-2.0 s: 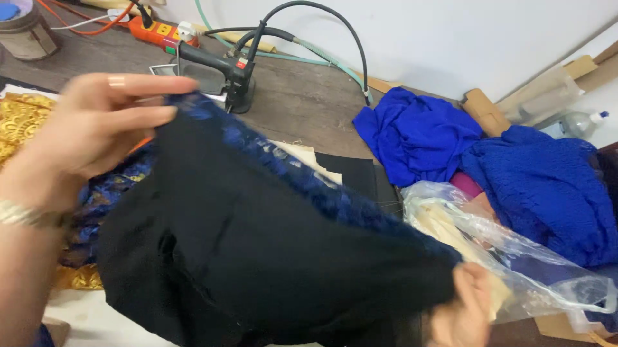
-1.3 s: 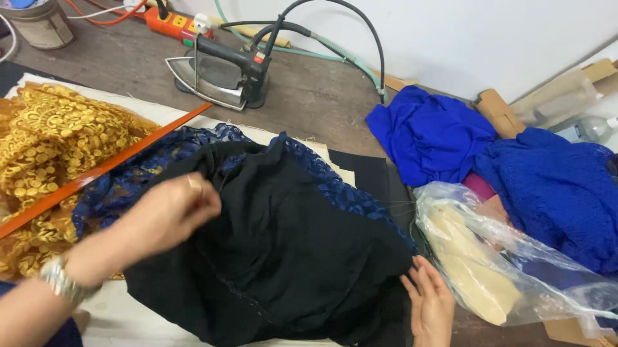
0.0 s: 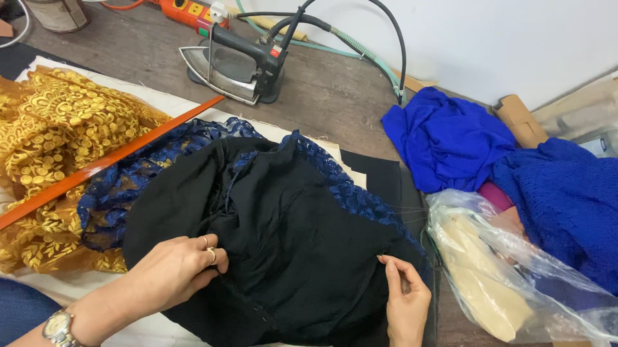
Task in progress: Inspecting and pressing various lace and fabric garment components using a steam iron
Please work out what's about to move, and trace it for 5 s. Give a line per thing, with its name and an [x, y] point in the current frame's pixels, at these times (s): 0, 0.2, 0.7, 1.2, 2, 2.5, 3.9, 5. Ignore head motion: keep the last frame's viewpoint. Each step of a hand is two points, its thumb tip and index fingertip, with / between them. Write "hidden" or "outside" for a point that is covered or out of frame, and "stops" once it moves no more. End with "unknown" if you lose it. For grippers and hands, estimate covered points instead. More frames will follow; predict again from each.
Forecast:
black and navy lace garment: [270, 236] [268, 235] [260, 235] [243, 231] [245, 231] [248, 231] hidden hidden
left hand: [214, 271]/[219, 271] [205, 281]/[213, 275] [221, 280]/[210, 279] [223, 273]/[228, 242] [224, 283]/[235, 236] [221, 282]/[232, 239] [314, 295]/[313, 246] [110, 176]/[97, 168]
right hand: [391, 262]/[382, 260] [388, 253]/[381, 250] [296, 214]/[284, 201] [334, 220]/[328, 217] [355, 243]/[346, 227] [355, 239]/[345, 230] unknown

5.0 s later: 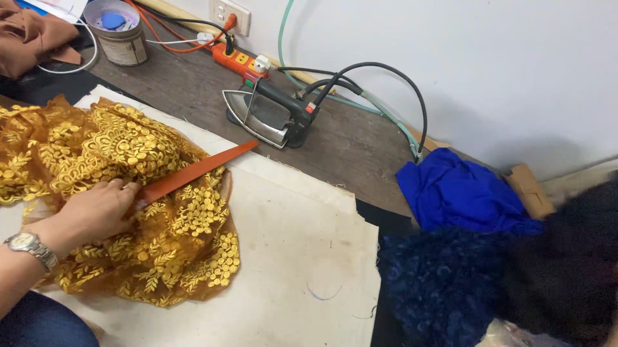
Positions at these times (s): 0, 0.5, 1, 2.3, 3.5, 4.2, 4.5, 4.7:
black and navy lace garment: hidden [476, 234] [476, 234] [476, 234] [488, 247] [475, 241] [479, 242] [485, 246]
long orange ruler: [150, 192] [125, 217] [154, 230] outside [394, 313] stops
gold embroidered lace piece: [150, 212] [150, 212] [150, 212] [183, 206] [168, 208] [166, 214] stops
left hand: [145, 206]/[134, 195] [106, 216]/[108, 223] [103, 248]/[133, 229] [197, 314]/[214, 285] [188, 299]/[200, 284] stops

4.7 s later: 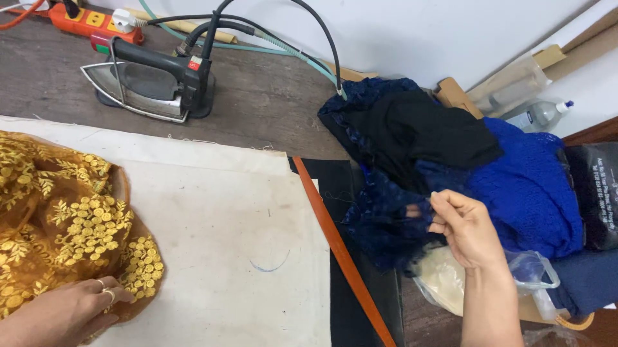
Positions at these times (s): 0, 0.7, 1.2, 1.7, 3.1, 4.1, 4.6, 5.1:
black and navy lace garment: [406, 169] [406, 172] [412, 191] [408, 212] [399, 206] [371, 204] [368, 195] [419, 158]
left hand: [120, 317]/[132, 300] [112, 316]/[129, 299] [366, 313]/[372, 243] [293, 241]/[297, 270] [291, 248]/[294, 271] [219, 256]/[209, 266] stops
right hand: [434, 198]/[433, 211] [442, 216]/[439, 236] [468, 294]/[437, 293] [468, 282]/[461, 316] [453, 288]/[435, 286] [361, 264]/[388, 230] [343, 232]/[382, 200] [482, 138]/[487, 133]

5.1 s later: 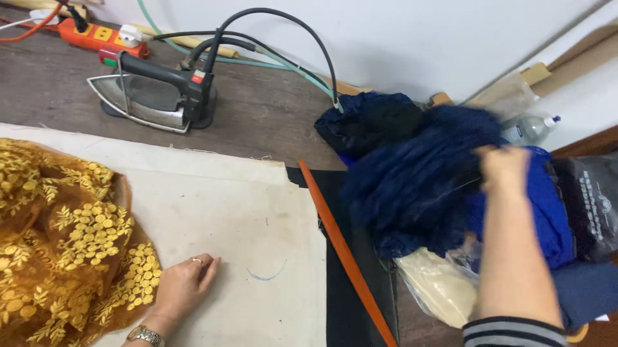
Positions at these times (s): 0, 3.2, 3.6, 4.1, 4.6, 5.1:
black and navy lace garment: [415, 169] [386, 153] stops
gold embroidered lace piece: [68, 236] outside outside outside outside outside
blue padded sleeve ironing board: hidden [88, 337] outside outside outside outside
steam iron with black handle: [154, 93] [154, 93] [154, 93] [151, 96] [151, 95] [244, 216]
left hand: [218, 263]/[209, 273] outside outside outside outside outside
right hand: [475, 150]/[480, 145] outside outside [186, 96]/[180, 75] [113, 67]/[144, 82] [240, 200]/[260, 206]

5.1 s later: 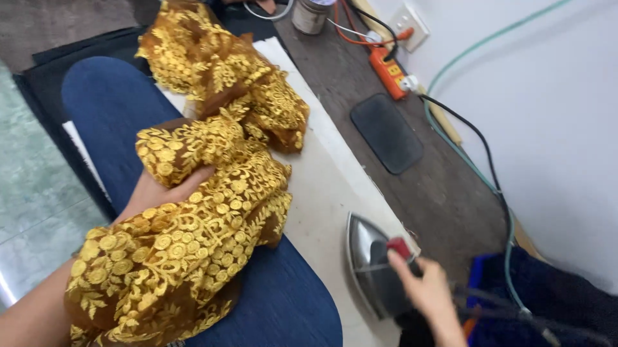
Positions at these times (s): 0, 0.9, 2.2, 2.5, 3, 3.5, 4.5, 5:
gold embroidered lace piece: [183, 241] [185, 229] [186, 188] [212, 149] [233, 190] [210, 168] [231, 207] [221, 180]
blue padded sleeve ironing board: [188, 227] [185, 214] [211, 195] [226, 157] [215, 129] stops
steam iron with black handle: [384, 270] [378, 285] [390, 295] stops
left hand: [211, 171]/[213, 153] [206, 171]/[207, 142] [144, 106]/[135, 96] [162, 61]/[164, 55] [125, 230]/[172, 228] [131, 127]/[156, 109] [236, 172]/[242, 159] [102, 54]/[117, 73]
right hand: [391, 256]/[395, 272] [374, 250]/[385, 272] [349, 321]/[341, 299] [375, 261]/[368, 254] [294, 243]/[290, 241] [207, 164]/[249, 135] [290, 189]/[312, 191] outside/[322, 332]

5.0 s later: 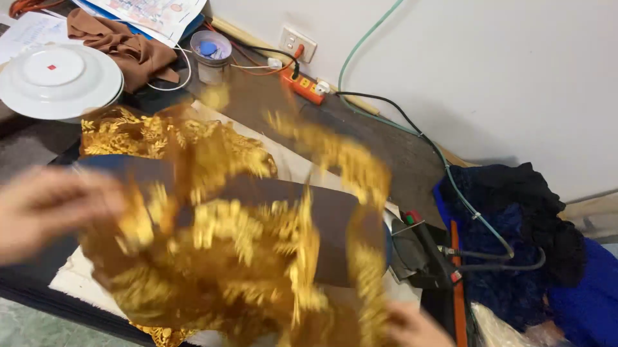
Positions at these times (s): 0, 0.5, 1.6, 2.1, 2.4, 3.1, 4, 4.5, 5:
gold embroidered lace piece: [241, 246] [264, 302] [282, 254] [274, 260] [283, 255] [334, 245] [238, 240] [242, 241] [246, 264]
left hand: [116, 207]/[131, 214] [286, 249]/[288, 252] [252, 163]/[244, 120] [225, 165]/[206, 162] [235, 173]/[216, 156] [374, 262]/[392, 263] [151, 177]/[126, 156] [180, 251]/[185, 266] [78, 267]/[68, 292]
right hand: [383, 327]/[378, 307] [264, 288]/[262, 249] [388, 215]/[385, 214] [370, 206]/[367, 201] [386, 208]/[381, 203] [368, 230]/[361, 220] [380, 204]/[378, 204] [323, 234]/[324, 238] [400, 284]/[403, 282]

